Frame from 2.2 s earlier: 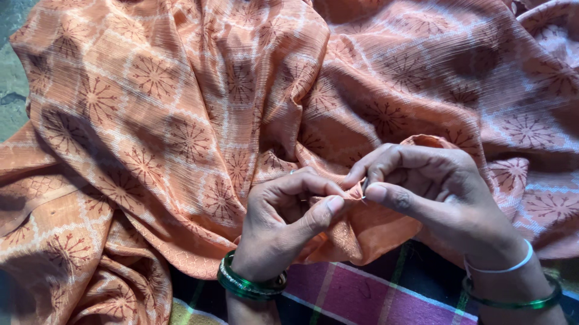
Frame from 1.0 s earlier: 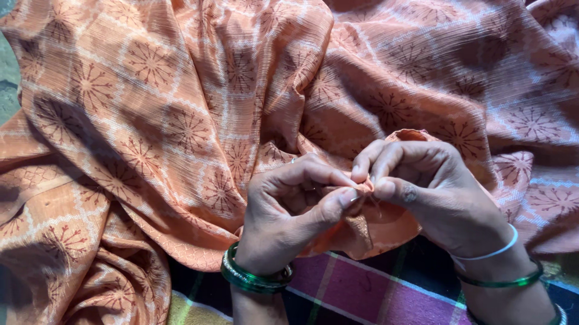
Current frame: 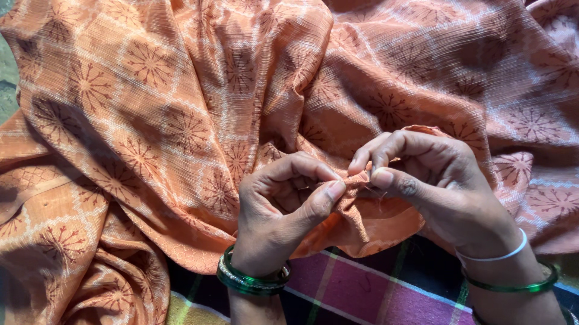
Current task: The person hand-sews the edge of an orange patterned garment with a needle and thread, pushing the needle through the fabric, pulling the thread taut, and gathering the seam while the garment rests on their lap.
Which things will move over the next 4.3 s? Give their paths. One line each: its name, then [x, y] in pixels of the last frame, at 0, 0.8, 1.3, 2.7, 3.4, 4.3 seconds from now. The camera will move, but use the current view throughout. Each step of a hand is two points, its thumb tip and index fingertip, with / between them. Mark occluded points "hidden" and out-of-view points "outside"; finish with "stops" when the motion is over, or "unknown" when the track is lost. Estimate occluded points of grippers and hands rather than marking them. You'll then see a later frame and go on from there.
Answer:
sewing needle with thread: [364, 176] [356, 168] [354, 140] [333, 161] [337, 158] [366, 201]
left hand: [334, 189]/[333, 180] [333, 182]/[332, 173] [355, 168]/[347, 143] [330, 171]/[331, 160] [330, 167]/[328, 162] [350, 198]/[352, 188]
right hand: [380, 177]/[374, 170] [372, 170]/[372, 165] [371, 150]/[377, 145] [362, 157]/[358, 152] [364, 155]/[359, 157] [394, 196]/[392, 196]

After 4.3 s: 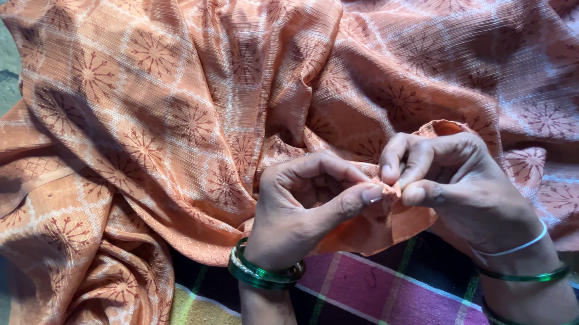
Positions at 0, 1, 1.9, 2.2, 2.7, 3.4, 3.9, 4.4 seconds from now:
orange patterned garment: [295, 119] [294, 118] [288, 124] [288, 125] [284, 125] [291, 119] stops
sewing needle with thread: [381, 197] [350, 164] [355, 154] [350, 157] [334, 148] [341, 153] [365, 157] [353, 152]
left hand: [365, 194]/[367, 183] [347, 165]/[351, 157] [347, 157]/[355, 151] [348, 158]/[358, 153] [325, 147]/[333, 146] [328, 151]/[340, 150] [348, 163]/[348, 158] [335, 163]/[337, 159]
right hand: [411, 192]/[407, 192] [386, 149]/[376, 146] [359, 158]/[364, 149] [361, 163]/[362, 153] [422, 143]/[418, 140] [432, 137]/[420, 139] [387, 163]/[383, 145] [380, 153]/[380, 140]

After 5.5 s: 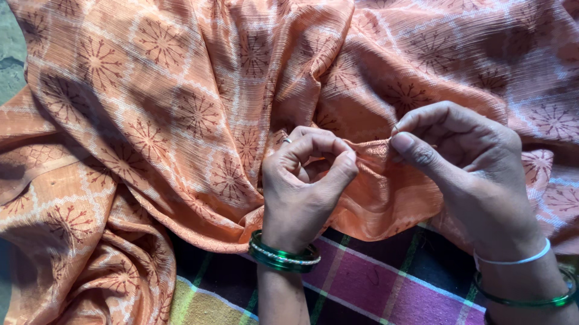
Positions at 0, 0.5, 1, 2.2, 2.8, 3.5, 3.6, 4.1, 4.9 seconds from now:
sewing needle with thread: [356, 155] [351, 161] [364, 159] [361, 158] [351, 162] [344, 154] [347, 163] [353, 171] [345, 166]
left hand: [352, 155]/[351, 156] [339, 157]/[343, 164] [356, 156]/[359, 157] [350, 149]/[347, 154] [342, 158]/[338, 157] [339, 152]/[339, 150] [340, 150]/[341, 149] [344, 155]/[345, 157] [331, 160]/[338, 168]
right hand: [401, 145]/[399, 130] [402, 142]/[401, 128] [401, 140]/[400, 126] [408, 141]/[403, 127] [395, 146]/[392, 132] [392, 156]/[387, 143] [391, 155]/[388, 141] [392, 152]/[390, 137] [394, 149]/[391, 135]

